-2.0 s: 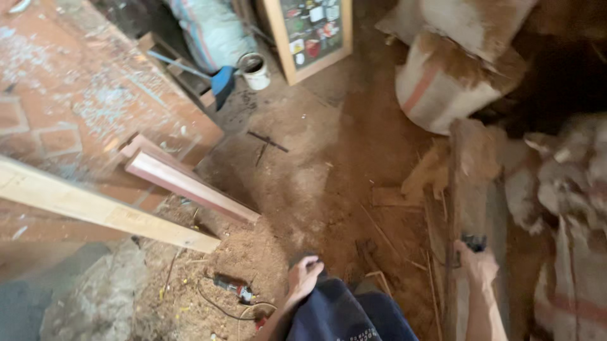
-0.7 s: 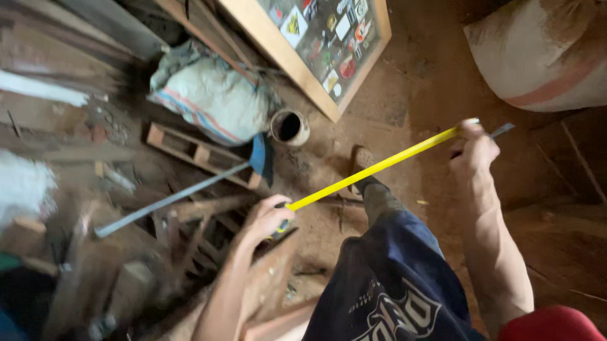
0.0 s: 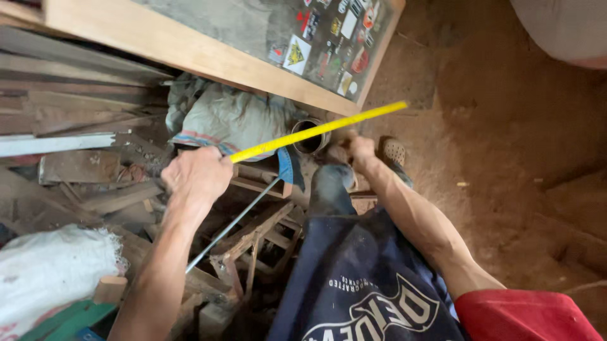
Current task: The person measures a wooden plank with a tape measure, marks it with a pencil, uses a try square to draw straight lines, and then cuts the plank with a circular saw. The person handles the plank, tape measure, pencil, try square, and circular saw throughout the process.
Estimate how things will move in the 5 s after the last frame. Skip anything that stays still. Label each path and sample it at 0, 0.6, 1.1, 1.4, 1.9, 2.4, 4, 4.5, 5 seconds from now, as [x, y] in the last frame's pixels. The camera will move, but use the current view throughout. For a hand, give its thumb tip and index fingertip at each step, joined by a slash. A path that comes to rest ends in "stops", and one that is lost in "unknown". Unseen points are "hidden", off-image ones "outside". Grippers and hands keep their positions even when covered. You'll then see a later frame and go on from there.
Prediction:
black and yellow tape measure: [194, 169] [272, 107] [272, 100] [182, 66] outside outside hidden outside [24, 26]
black pencil: [438, 154] [375, 139] [402, 142] [379, 121] [223, 134] [227, 114] [217, 86] [243, 85] [263, 80]
left hand: [231, 162]/[225, 164] [297, 108]/[292, 109] [295, 97]/[291, 99] [216, 57]/[211, 61] outside outside unknown
right hand: [350, 134]/[348, 140] [361, 145]/[358, 149] [389, 143]/[384, 148] [362, 125]/[361, 132] [220, 152]/[221, 151] [219, 134]/[222, 127] [218, 107]/[223, 73] [241, 109]/[245, 80] [249, 94]/[271, 73]

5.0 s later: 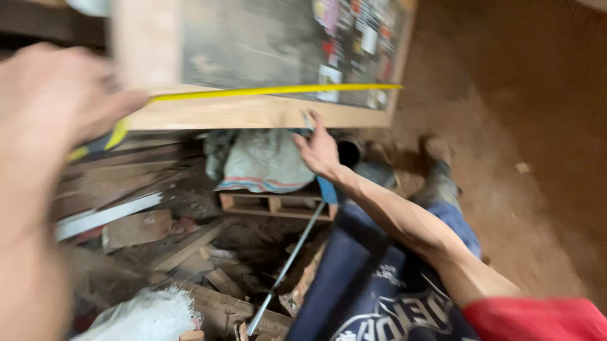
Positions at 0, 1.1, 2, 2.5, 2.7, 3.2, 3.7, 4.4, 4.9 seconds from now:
black and yellow tape measure: [100, 141] [108, 220] [105, 183] [20, 130] [22, 123] [24, 119] [175, 186] [486, 206] outside
black pencil: [306, 121] [290, 138] [271, 121] [272, 116] [270, 122] [271, 123] [306, 121] outside hidden
left hand: [141, 105]/[106, 97] [152, 171]/[129, 183] [127, 139]/[103, 157] [96, 113]/[77, 112] [92, 105]/[79, 103] [88, 106]/[82, 104] [198, 161]/[174, 148] [523, 201]/[506, 201] outside
right hand: [296, 139]/[312, 112] [287, 152]/[293, 141] [274, 134]/[279, 124] [275, 131]/[273, 110] [274, 137]/[268, 111] [275, 137]/[268, 109] [303, 135]/[302, 114] [601, 242]/[603, 237] outside

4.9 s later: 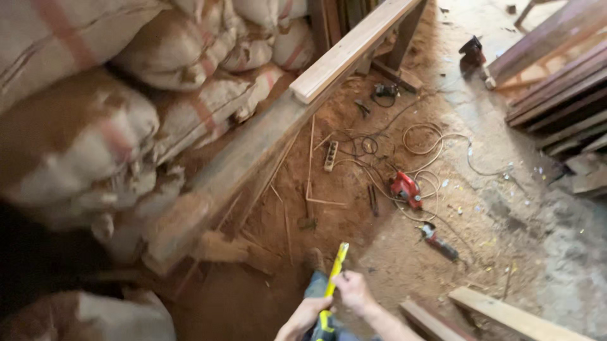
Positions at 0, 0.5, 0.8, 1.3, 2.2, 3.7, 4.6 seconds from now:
black and yellow tape measure: [323, 327] [333, 184] [345, 146] [358, 83] [340, 82] [305, 98] [303, 98]
black pencil: hidden hidden hidden hidden [381, 32] [323, 52] [308, 67]
left hand: [330, 296]/[334, 308] [341, 161]/[343, 174] [350, 137]/[351, 147] [360, 67]/[360, 80] [341, 70]/[339, 82] [299, 84]/[298, 94] [297, 85]/[297, 96]
right hand: [336, 275]/[336, 281] [362, 139]/[357, 144] [398, 76]/[395, 81] [374, 53]/[371, 58] [376, 32]/[372, 39] [318, 57]/[319, 61] [305, 78]/[304, 79]

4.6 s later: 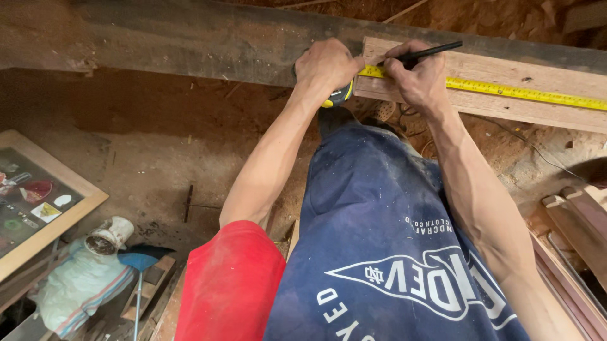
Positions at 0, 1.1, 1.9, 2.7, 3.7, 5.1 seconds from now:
black pencil: [422, 53] [420, 55] [451, 61] [430, 61] [407, 99] [428, 74]
right hand: [391, 63]/[390, 57] [389, 62]/[388, 57] [417, 63]/[418, 56] [397, 65]/[399, 60] [398, 83]/[399, 78] [404, 63]/[405, 51]

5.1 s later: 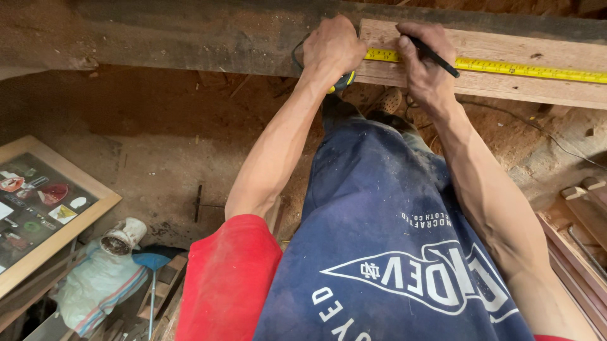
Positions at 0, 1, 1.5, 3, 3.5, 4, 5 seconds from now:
black and yellow tape measure: [341, 80] [341, 79] [341, 80] [514, 168] outside outside outside
black pencil: [429, 53] [423, 42] [423, 43] outside outside outside outside
long pale wooden plank: [512, 68] [512, 68] [512, 68] [512, 68] [512, 68] outside outside
left hand: [356, 45]/[347, 42] [357, 45]/[346, 41] [357, 42]/[346, 41] [539, 142]/[511, 145] outside outside outside
right hand: [403, 43]/[403, 30] [390, 46]/[393, 41] [391, 44]/[393, 39] outside outside outside outside

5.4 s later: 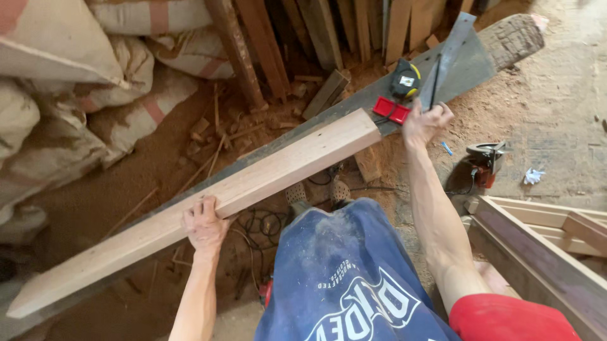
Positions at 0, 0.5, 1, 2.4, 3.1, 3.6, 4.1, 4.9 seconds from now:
black pencil: [435, 82] [522, 135] [320, 132] [72, 265] [38, 285] [45, 273] [26, 286] [28, 288]
long pale wooden plank: [211, 204] [218, 211] [224, 211] [156, 239] stops
try square with red handle: [436, 74] [482, 121] [290, 127] [107, 292] [80, 274] [78, 273] [78, 274] [84, 275]
left hand: [219, 212]/[215, 198] [241, 222]/[225, 206] [248, 242]/[223, 224] [105, 327]/[113, 320] [80, 304]/[88, 303] [77, 303]/[87, 303] [76, 304]/[86, 303] [80, 301]/[88, 303]
right hand: [417, 98]/[432, 106] [480, 135]/[493, 136] [304, 164]/[319, 169] [84, 275]/[99, 278] [49, 298]/[50, 292] [53, 283]/[54, 278] [29, 292]/[33, 289] [29, 294]/[36, 290]

